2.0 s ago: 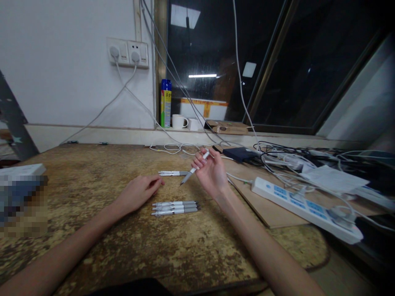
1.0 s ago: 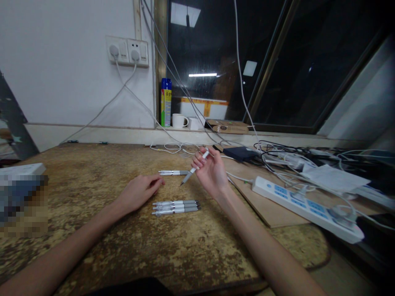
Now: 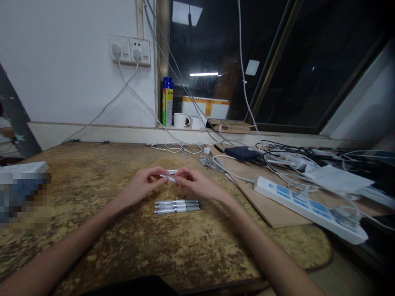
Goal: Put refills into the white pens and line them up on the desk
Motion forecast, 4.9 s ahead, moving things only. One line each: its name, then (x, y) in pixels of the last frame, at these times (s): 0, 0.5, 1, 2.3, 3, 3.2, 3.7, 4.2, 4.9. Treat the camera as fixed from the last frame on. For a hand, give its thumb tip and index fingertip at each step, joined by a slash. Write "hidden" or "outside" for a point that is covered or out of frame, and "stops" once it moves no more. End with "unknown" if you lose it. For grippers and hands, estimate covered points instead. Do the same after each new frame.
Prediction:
white pen with grey grip: (172, 178) (174, 194) (174, 198) stops
white pen with grey grip: (176, 172) (176, 172) (176, 172) (176, 173) (176, 172) (176, 172) (174, 173) (170, 176) (170, 179)
left hand: (169, 180)/(170, 179) (165, 197)/(164, 197) (166, 194)/(165, 199) (159, 181)/(160, 175) (159, 181)/(162, 176) (160, 181)/(164, 176) (159, 180)/(161, 169) (164, 179)/(167, 177) (165, 183)/(167, 182)
right hand: (176, 180)/(176, 183) (184, 197)/(184, 198) (183, 197)/(184, 199) (195, 175)/(192, 173) (195, 175)/(192, 172) (195, 176)/(192, 171) (192, 175)/(191, 176) (184, 176)/(182, 184) (179, 180)/(179, 186)

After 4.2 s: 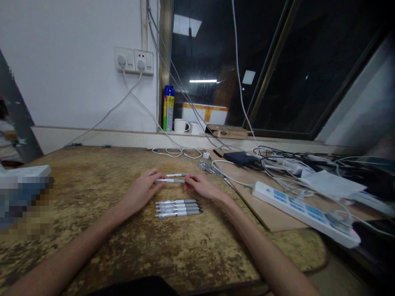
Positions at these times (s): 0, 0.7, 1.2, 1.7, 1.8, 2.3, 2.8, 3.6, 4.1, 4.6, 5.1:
left hand: (166, 183)/(168, 181) (167, 187)/(168, 186) (166, 185)/(166, 192) unknown
right hand: (185, 180)/(183, 188) (180, 184)/(180, 190) (184, 185)/(178, 188) (183, 185)/(177, 188) (182, 186)/(177, 189) (176, 187)/(175, 187) (175, 184)/(173, 186) (175, 184)/(174, 184) (175, 185)/(173, 183) (176, 183)/(174, 184) (183, 176)/(180, 175)

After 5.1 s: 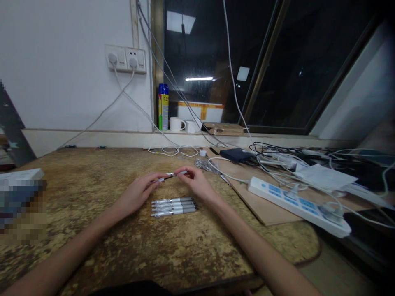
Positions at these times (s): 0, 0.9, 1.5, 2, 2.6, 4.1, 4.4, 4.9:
white pen with grey grip: (160, 180) (158, 179) (152, 174) (153, 178) (153, 178) (157, 178) (157, 178) (154, 176)
thin black ink refill: (169, 176) (169, 175) (175, 169) (178, 164) (174, 164) (176, 172) (176, 171) (174, 168)
left hand: (161, 182)/(170, 177) (160, 181)/(168, 177) (155, 176)/(160, 171) (156, 179)/(160, 174) (156, 180)/(162, 176) (159, 180)/(164, 177) (158, 180)/(163, 177) (156, 178)/(161, 175)
right hand: (178, 175)/(175, 174) (177, 172)/(176, 180) (190, 162)/(188, 170) (194, 160)/(192, 168) (188, 164)/(188, 167) (189, 162)/(188, 174) (190, 162)/(189, 173) (187, 165)/(187, 170)

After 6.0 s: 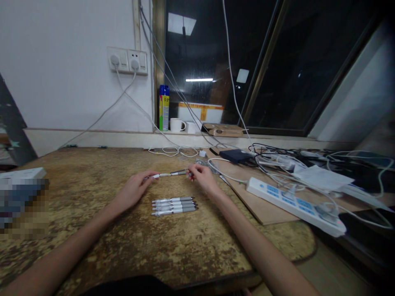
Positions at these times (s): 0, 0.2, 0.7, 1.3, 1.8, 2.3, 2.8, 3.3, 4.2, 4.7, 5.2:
white pen with grey grip: (155, 176) (155, 176) (158, 177) (161, 178) (160, 180) (158, 177) (159, 177) (164, 178) (167, 182) stops
left hand: (157, 178)/(161, 176) (156, 178)/(161, 176) (159, 179)/(165, 177) (162, 179)/(169, 178) (164, 181)/(168, 179) (162, 178)/(166, 177) (161, 178)/(167, 177) (164, 180)/(169, 178) (166, 184)/(171, 181) stops
right hand: (188, 166)/(187, 174) (188, 166)/(188, 175) (191, 163)/(192, 177) (189, 163)/(190, 175) (178, 173)/(177, 176) (186, 170)/(182, 170) (185, 170)/(182, 167) (175, 177)/(174, 174) (175, 176)/(171, 178) stops

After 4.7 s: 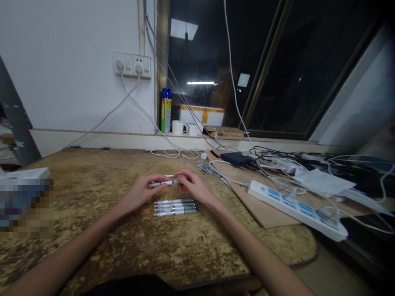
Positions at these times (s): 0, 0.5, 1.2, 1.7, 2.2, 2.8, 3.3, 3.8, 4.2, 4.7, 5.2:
white pen with grey grip: (169, 183) (169, 183) (169, 183) (168, 181) (163, 187) (188, 175) (196, 174) stops
left hand: (168, 185)/(174, 182) (168, 186)/(174, 182) (169, 186)/(174, 183) (168, 185)/(168, 176) (168, 181)/(173, 182) (172, 187)/(175, 188) (162, 179)/(165, 181) (161, 181)/(162, 184) (161, 182)/(162, 186) stops
right hand: (177, 178)/(173, 179) (177, 179)/(174, 179) (176, 179)/(173, 179) (177, 177)/(173, 180) (174, 176)/(170, 175) (194, 160)/(193, 163) (207, 156)/(207, 166) (208, 156)/(206, 163) (208, 155)/(205, 161) stops

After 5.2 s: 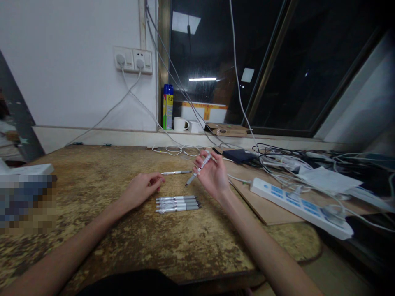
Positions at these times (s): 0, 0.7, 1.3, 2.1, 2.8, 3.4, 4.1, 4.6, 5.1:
white pen with grey grip: (198, 170) (200, 168) (200, 168) (200, 168) (200, 168) (195, 170) (176, 180) (174, 192) (176, 195)
left hand: (164, 180)/(164, 185) (164, 181)/(165, 185) (164, 181)/(165, 185) (165, 182)/(165, 185) (165, 182)/(165, 186) (166, 178)/(169, 181) (169, 179)/(169, 179) (165, 191)/(164, 194) (166, 190)/(163, 196)
right hand: (211, 152)/(207, 154) (213, 151)/(208, 154) (212, 151)/(207, 153) (212, 150)/(207, 153) (210, 149)/(204, 155) (198, 154)/(197, 159) (180, 177)/(181, 183) (184, 192)/(185, 194) (185, 191)/(186, 195)

